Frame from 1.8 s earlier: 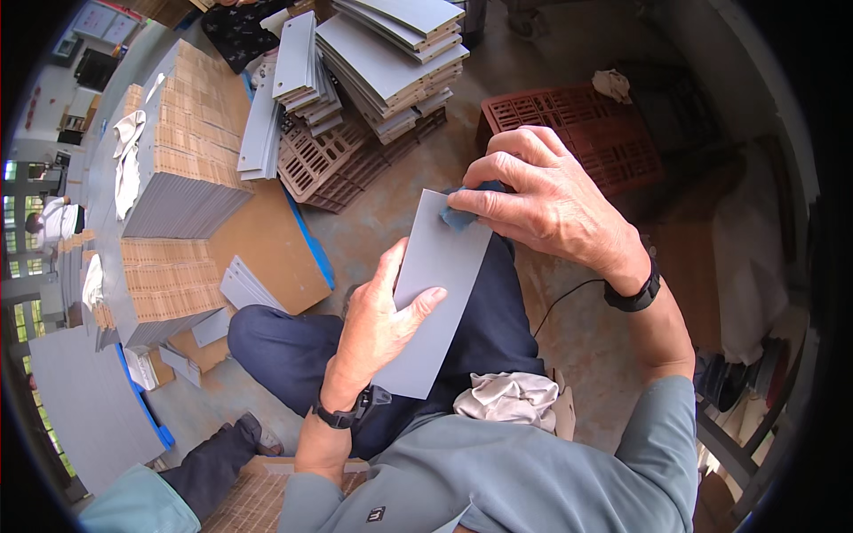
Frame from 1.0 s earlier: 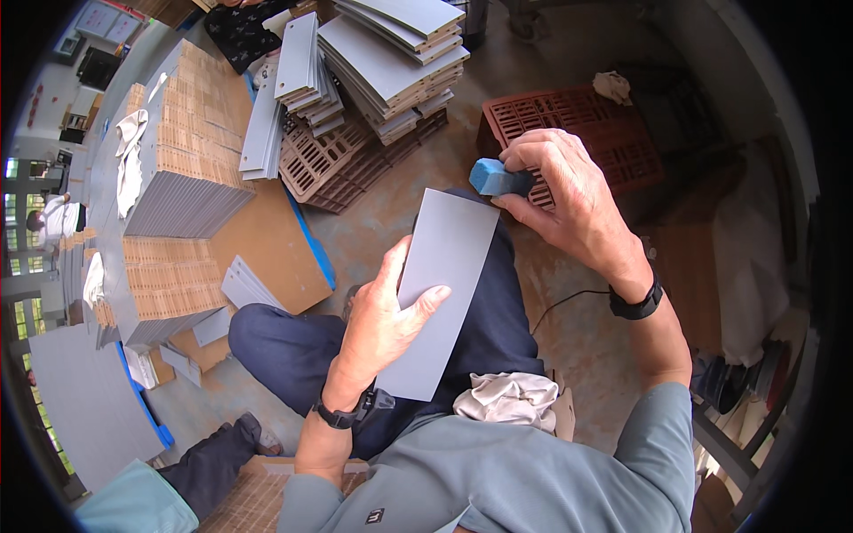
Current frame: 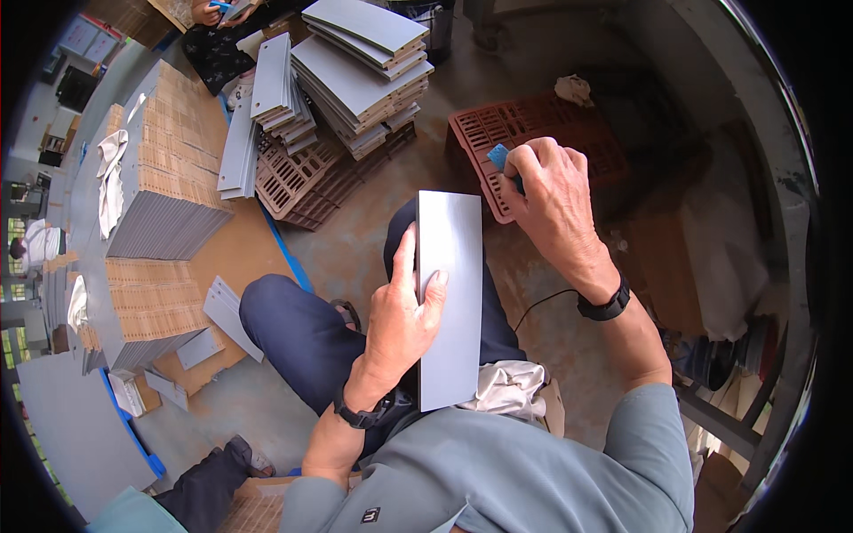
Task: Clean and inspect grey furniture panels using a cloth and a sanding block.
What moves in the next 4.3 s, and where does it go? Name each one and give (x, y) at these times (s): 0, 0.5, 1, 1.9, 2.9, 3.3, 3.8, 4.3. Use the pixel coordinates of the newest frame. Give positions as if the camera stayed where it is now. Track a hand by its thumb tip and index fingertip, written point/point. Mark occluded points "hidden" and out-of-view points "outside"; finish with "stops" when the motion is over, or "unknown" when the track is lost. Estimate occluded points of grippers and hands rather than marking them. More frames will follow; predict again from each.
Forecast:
grey panel with two holes: (449, 298) (445, 298) (441, 299) (397, 297) (418, 315) (416, 326) (323, 276) (259, 276)
off-white cloth: (508, 389) (508, 389) (508, 389) (485, 403) (463, 212) (414, 271) (524, 208) (511, 239)
blue sanding block: (505, 164) (539, 157) (569, 188) (549, 180) stops
left hand: (443, 275)/(410, 226) (438, 277)/(406, 229) (429, 279)/(398, 230) (378, 271)/(373, 253) (414, 284)/(397, 268) (416, 286)/(398, 269) (278, 259)/(281, 247) (199, 301)/(218, 264)
right hand: (508, 178)/(518, 168) (538, 170)/(548, 159) (564, 194)/(572, 180) (484, 400)/(466, 376) (479, 179)/(480, 151) (424, 263)/(413, 242) (536, 172)/(539, 156) (528, 201)/(529, 173)

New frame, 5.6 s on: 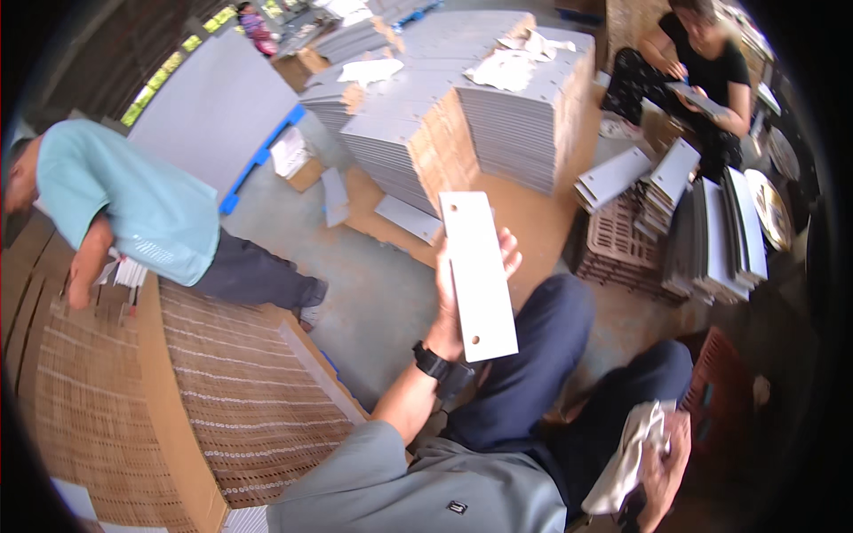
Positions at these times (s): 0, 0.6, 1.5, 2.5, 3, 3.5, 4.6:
grey panel with two holes: (478, 276) (557, 310) (558, 345) (464, 247) stops
grey panel with two holes: (716, 233) (716, 233) (716, 233) (716, 233) (706, 233) (674, 226) (572, 265)
off-white cloth: (632, 456) (576, 464) (576, 464) (571, 461) (590, 478) (675, 449) (644, 208)
left hand: (446, 238)/(490, 224) (518, 280)/(551, 260) (532, 373)/(547, 304) (657, 256)/(635, 229) (694, 262)/(677, 247) (639, 257)/(636, 257) (526, 327)/(524, 316)
right hand: (649, 444)/(659, 422) (602, 404)/(609, 361) (614, 337)/(607, 328) (565, 490)/(583, 460) (600, 496)/(605, 478) (708, 437)/(700, 423) (662, 192)/(673, 177)

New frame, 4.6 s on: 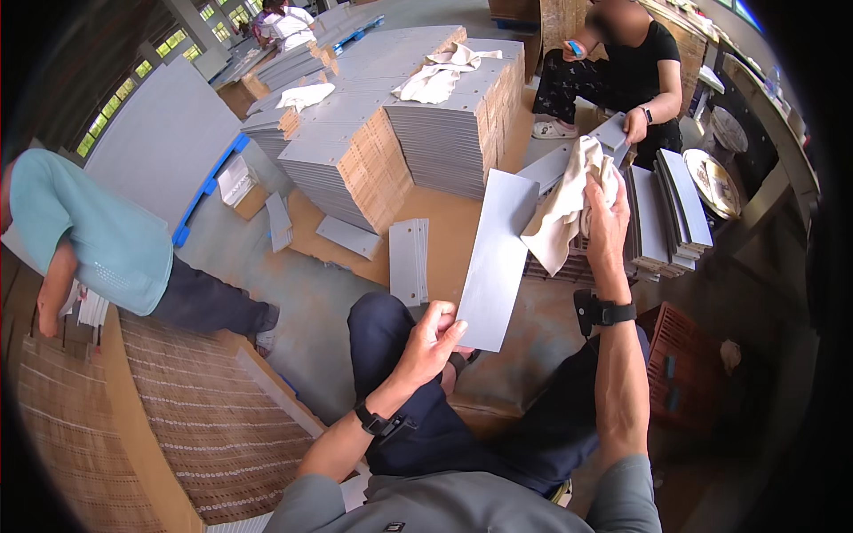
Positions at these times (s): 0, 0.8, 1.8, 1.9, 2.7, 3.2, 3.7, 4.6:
grey panel with two holes: (496, 261) (501, 309) (477, 290) (480, 285) (470, 208) (479, 191) (505, 214) (414, 248)
off-white cloth: (570, 200) (513, 241) (554, 188) (567, 183) (504, 385) (533, 347) (499, 283) (479, 338)
left hand: (463, 326)/(460, 317) (521, 339)/(477, 288) (464, 299)/(508, 297) (460, 294)/(504, 292) (428, 207)/(473, 198) (434, 214)/(481, 204) (471, 242)/(509, 244) (453, 261)/(469, 259)
right hand: (585, 182)/(598, 166) (533, 218)/(545, 197) (592, 198)/(602, 190) (595, 190)/(607, 183) (501, 372)/(479, 359) (541, 332)/(526, 313) (535, 283)/(520, 246) (490, 289)/(476, 289)

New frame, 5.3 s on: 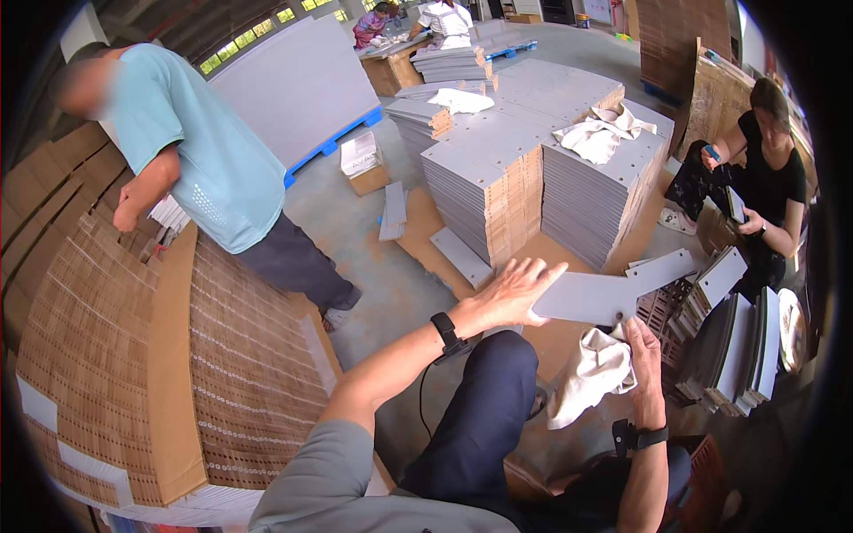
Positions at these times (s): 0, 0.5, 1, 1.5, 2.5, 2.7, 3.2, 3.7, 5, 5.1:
grey panel with two holes: (573, 297) (499, 291) (511, 290) stops
grey panel with two holes: (735, 338) (735, 338) (735, 338) (735, 338) (735, 338) (735, 338) (735, 338) (735, 338) (714, 358) (707, 368)
off-white cloth: (590, 373) (615, 384) (621, 413) (629, 400) (621, 408) (619, 411) (588, 413) (685, 457) (676, 443) (664, 447)
left hand: (538, 319)/(554, 261) (511, 315)/(475, 292) (518, 323)/(485, 293) (400, 489)/(412, 487) (377, 525)/(376, 525) (374, 473)/(373, 469) (588, 384)/(600, 373) (687, 375)/(683, 365) (680, 376)/(681, 370) (668, 384)/(669, 378)
right hand: (629, 323)/(618, 317) (647, 335)/(640, 328) (648, 354)/(643, 346) (674, 339)/(663, 329) (668, 348)/(651, 332) (667, 345)/(646, 334) (638, 356)/(633, 342) (707, 437)/(712, 425) (693, 408)/(687, 403) (678, 406)/(669, 400)

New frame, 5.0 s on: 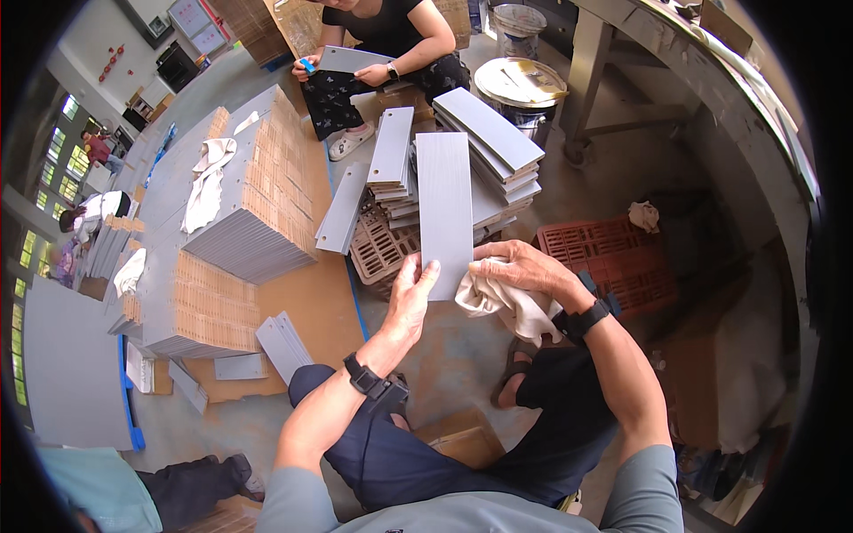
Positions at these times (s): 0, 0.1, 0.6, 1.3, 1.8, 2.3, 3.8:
grey panel with two holes: (445, 215) (445, 231) (384, 311) (415, 325) (328, 284) (331, 269) (338, 260)
off-white cloth: (503, 300) (494, 318) (464, 368) (466, 219) (499, 395) (468, 289) (434, 326)
left hand: (436, 262)/(437, 254) (428, 285)/(428, 276) (337, 289)/(400, 281) (370, 292)/(438, 295) (272, 269)/(336, 251) (282, 263)/(309, 248) (293, 266)/(308, 243)
right hand: (472, 271)/(473, 264) (456, 288)/(451, 287) (420, 354)/(419, 350) (464, 178)/(469, 146) (469, 399)/(450, 394) (467, 284)/(450, 252) (409, 306)/(403, 275)

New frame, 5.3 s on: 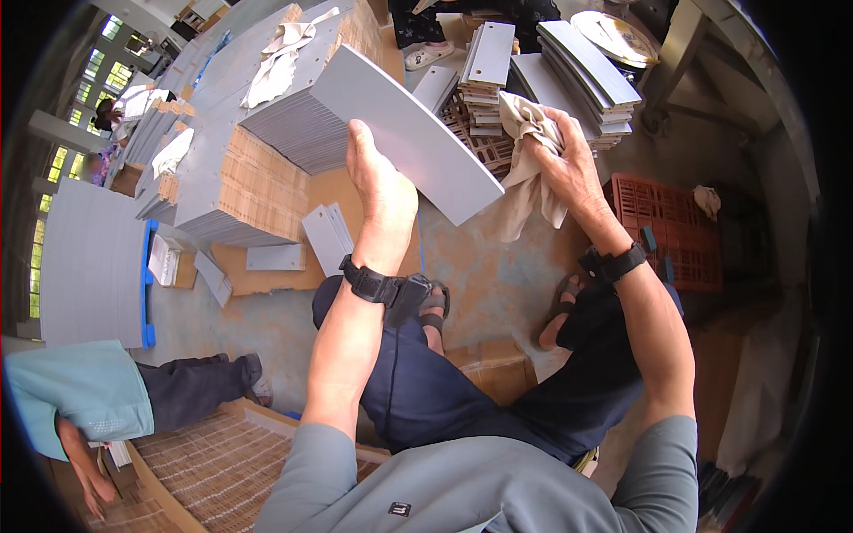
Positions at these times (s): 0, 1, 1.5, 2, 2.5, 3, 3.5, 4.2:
grey panel with two holes: (409, 133) (474, 207) (471, 200) (430, 173) (514, 221) (562, 261) (566, 261) (573, 267)
off-white cloth: (529, 160) (570, 123) (554, 118) (524, 414) (572, 423) stops
blue sanding block: (668, 269) (668, 269) (668, 269) (668, 269) (668, 269) (667, 268) (670, 230) (669, 232)
left hand: (351, 122)/(370, 112) (447, 167)/(501, 170) (441, 153)/(500, 158) (387, 133)/(445, 120) (484, 170)/(538, 174) (549, 214)/(585, 243) (556, 222)/(586, 248) (566, 223)/(592, 254)
right hand: (528, 144)/(537, 113) (583, 95)/(591, 68) (563, 112)/(560, 72) (553, 438)/(512, 427) (615, 428)/(607, 405) (658, 272)/(668, 266) (682, 241)/(660, 226) (671, 241)/(669, 223)

